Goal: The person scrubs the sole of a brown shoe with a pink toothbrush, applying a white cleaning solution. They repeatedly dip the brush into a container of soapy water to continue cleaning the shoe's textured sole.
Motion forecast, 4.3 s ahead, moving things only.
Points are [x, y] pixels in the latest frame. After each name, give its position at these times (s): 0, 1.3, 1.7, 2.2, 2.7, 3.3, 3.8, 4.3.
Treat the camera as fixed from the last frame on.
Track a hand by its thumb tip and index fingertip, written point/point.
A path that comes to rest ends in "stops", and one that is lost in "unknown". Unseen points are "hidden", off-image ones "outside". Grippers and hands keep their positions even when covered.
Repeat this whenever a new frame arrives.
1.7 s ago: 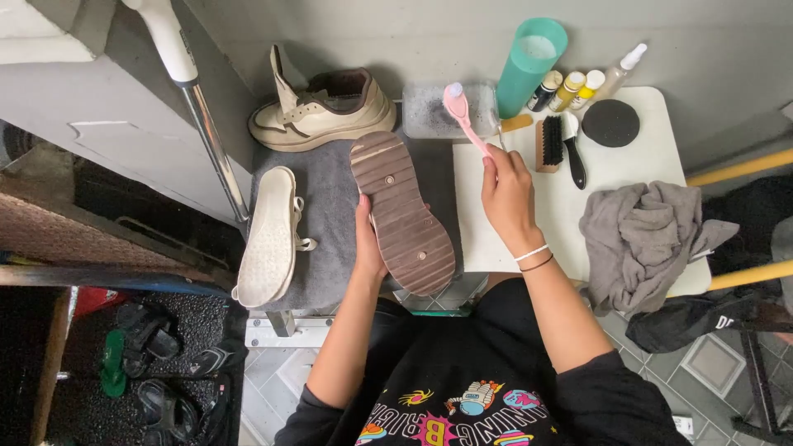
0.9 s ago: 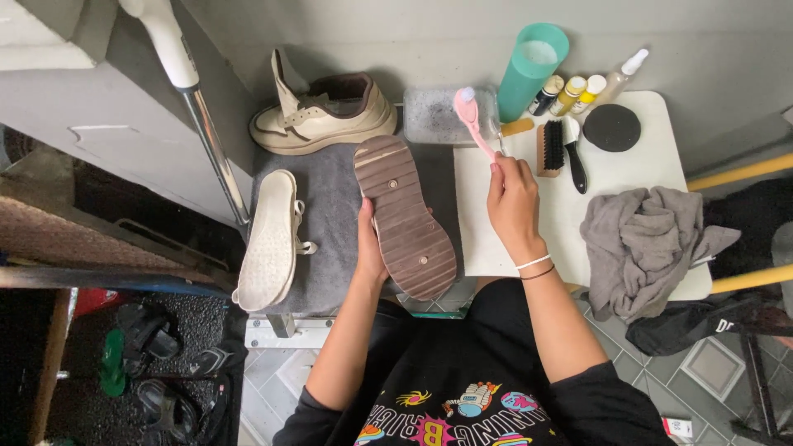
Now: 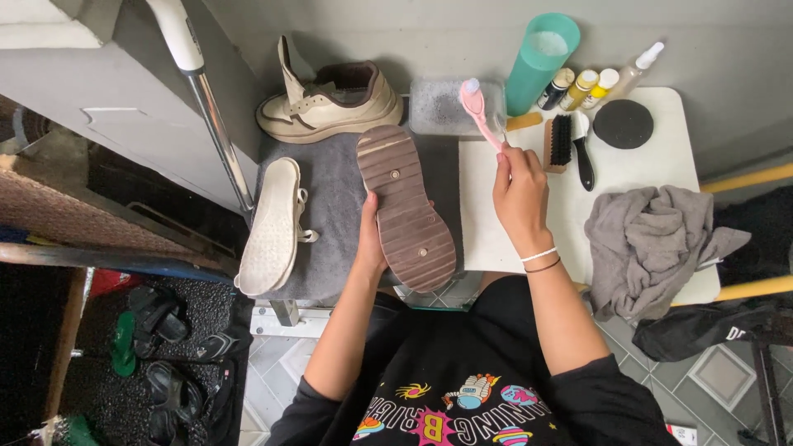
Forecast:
brown-soled sneaker: [405, 208] [404, 211] [405, 210] [406, 203] [418, 196] [417, 200] [419, 193] [410, 190]
pink brush: [484, 125] [490, 129] [488, 129] [484, 136] [462, 157] [463, 175] [471, 176] [433, 226]
left hand: [370, 188]/[411, 185] [373, 186]/[409, 185] [370, 188]/[407, 182] [377, 184]/[405, 178] [384, 163]/[417, 166] [404, 172]/[404, 170] [430, 256]/[354, 201] [418, 258]/[357, 217]
right hand: [504, 155]/[503, 150] [504, 168]/[503, 162] [504, 168]/[502, 162] [503, 166]/[504, 156] [497, 188]/[488, 173] [497, 195]/[487, 184] [499, 201]/[491, 188] [469, 240]/[454, 235]

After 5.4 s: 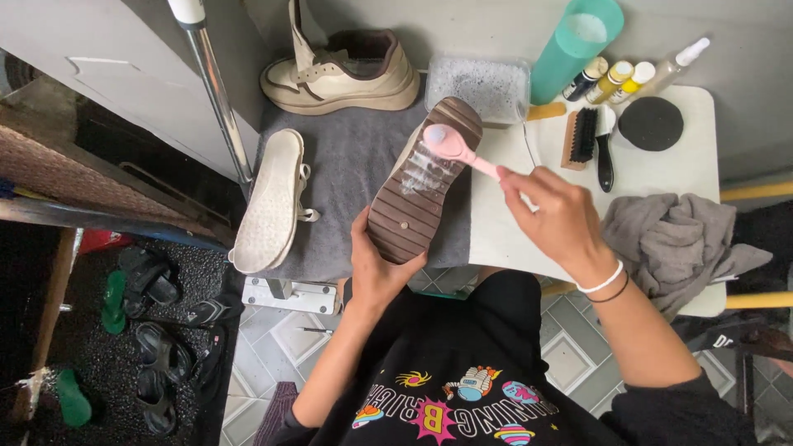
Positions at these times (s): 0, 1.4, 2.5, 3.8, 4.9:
pink brush: [477, 161] [481, 194] [468, 166] [458, 209] [493, 192]
right hand: [505, 185]/[502, 187] [512, 213]/[505, 214] [496, 189]/[489, 190] [488, 226]/[482, 226] [516, 215]/[514, 217]

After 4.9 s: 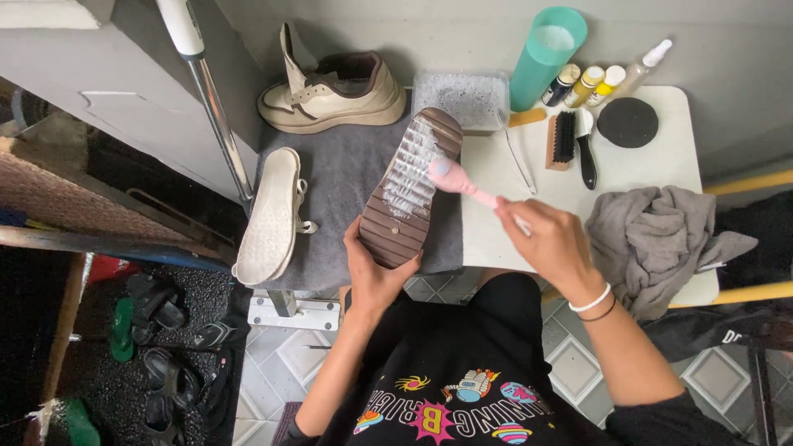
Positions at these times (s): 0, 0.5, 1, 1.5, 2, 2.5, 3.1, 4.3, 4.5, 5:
pink brush: [477, 193] [475, 183] [465, 187] [445, 211] [435, 228] [435, 224] [444, 207] [451, 208] [436, 228] [446, 228]
left hand: [419, 254]/[359, 215] [420, 253]/[359, 216] [422, 254]/[358, 216] [421, 251]/[357, 212] [428, 252]/[369, 209] [429, 255]/[372, 208] [349, 205]/[368, 202] [355, 204]/[388, 202] [350, 204]/[381, 202] [348, 202]/[380, 200]
right hand: [500, 213]/[498, 216] [499, 204]/[498, 207] [488, 206]/[489, 210] [470, 226]/[472, 231] [463, 242]/[455, 245] [460, 240]/[458, 242] [469, 228]/[466, 226] [476, 225]/[477, 227] [464, 244]/[466, 249] [473, 242]/[474, 249]

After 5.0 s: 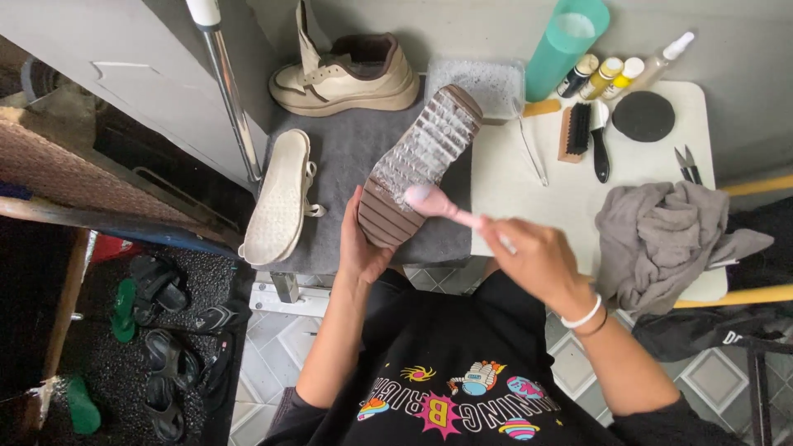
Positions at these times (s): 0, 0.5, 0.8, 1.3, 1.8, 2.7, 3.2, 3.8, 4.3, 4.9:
pink brush: [457, 214] [473, 204] [471, 203] [471, 199] [458, 201] [475, 163] [485, 149] [528, 94] [510, 90] [498, 122]
left hand: [359, 186]/[390, 186] [358, 185]/[391, 183] [359, 186]/[391, 185] [360, 186]/[392, 185] [364, 186]/[399, 184] [371, 194]/[401, 190] [367, 192]/[398, 189] [359, 202]/[392, 197] [363, 203]/[396, 197] [355, 200]/[392, 198]
right hand: [485, 230]/[485, 237] [498, 219]/[503, 223] [497, 222]/[501, 226] [497, 220]/[500, 220] [483, 223]/[487, 228] [497, 185]/[501, 186] [507, 172]/[510, 173] [553, 110]/[553, 111] [531, 100]/[531, 105] [529, 143]/[520, 138]

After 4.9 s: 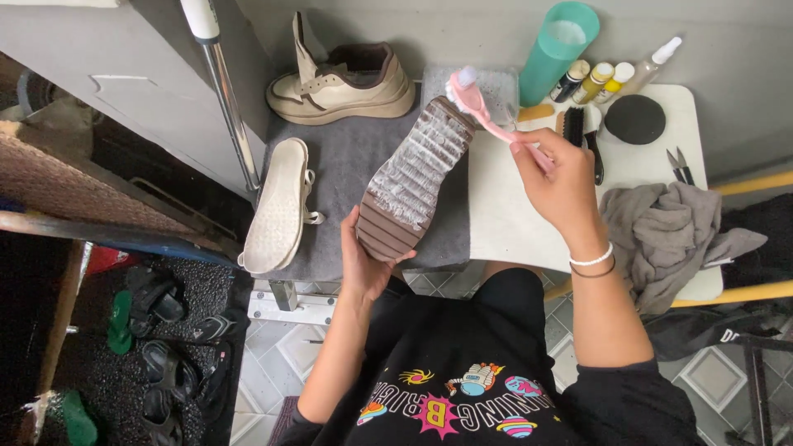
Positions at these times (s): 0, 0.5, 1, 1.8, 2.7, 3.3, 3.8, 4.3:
pink brush: [491, 125] [471, 161] [461, 166] [451, 180] [453, 183] [457, 186] [458, 188] [440, 222]
left hand: [352, 205]/[388, 202] [353, 200]/[387, 198] [351, 206]/[382, 205] [341, 388]/[381, 337] outside/[591, 382] [557, 384]/[579, 272] [401, 212]/[378, 193] [414, 254]/[357, 215]
right hand: [522, 145]/[513, 140] [496, 180]/[496, 180] [487, 186]/[486, 184] [479, 202]/[478, 192] [485, 212]/[472, 190] [485, 212]/[478, 194] [483, 209]/[482, 203] [469, 229]/[465, 229]

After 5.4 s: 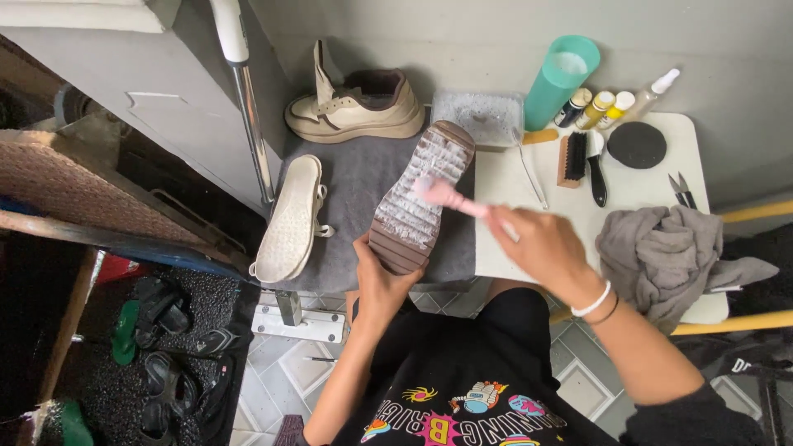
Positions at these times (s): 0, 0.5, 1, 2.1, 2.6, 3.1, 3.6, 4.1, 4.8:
pink brush: [465, 204] [468, 179] [481, 157] [442, 223] [450, 215] [480, 218] [484, 223] [486, 217] [449, 233]
left hand: [427, 262]/[372, 232] [428, 261]/[371, 229] [434, 263]/[374, 221] [435, 252]/[378, 207] [436, 257]/[381, 206] [437, 249]/[375, 201] [430, 250]/[370, 201] [420, 248]/[363, 200] [427, 254]/[374, 210]
right hand: [490, 221]/[492, 220] [490, 189]/[493, 193] [502, 172]/[503, 175] [471, 238]/[472, 242] [476, 229]/[479, 234] [506, 241]/[509, 242] [511, 246]/[513, 249] [511, 233]/[514, 238] [476, 248]/[479, 253]

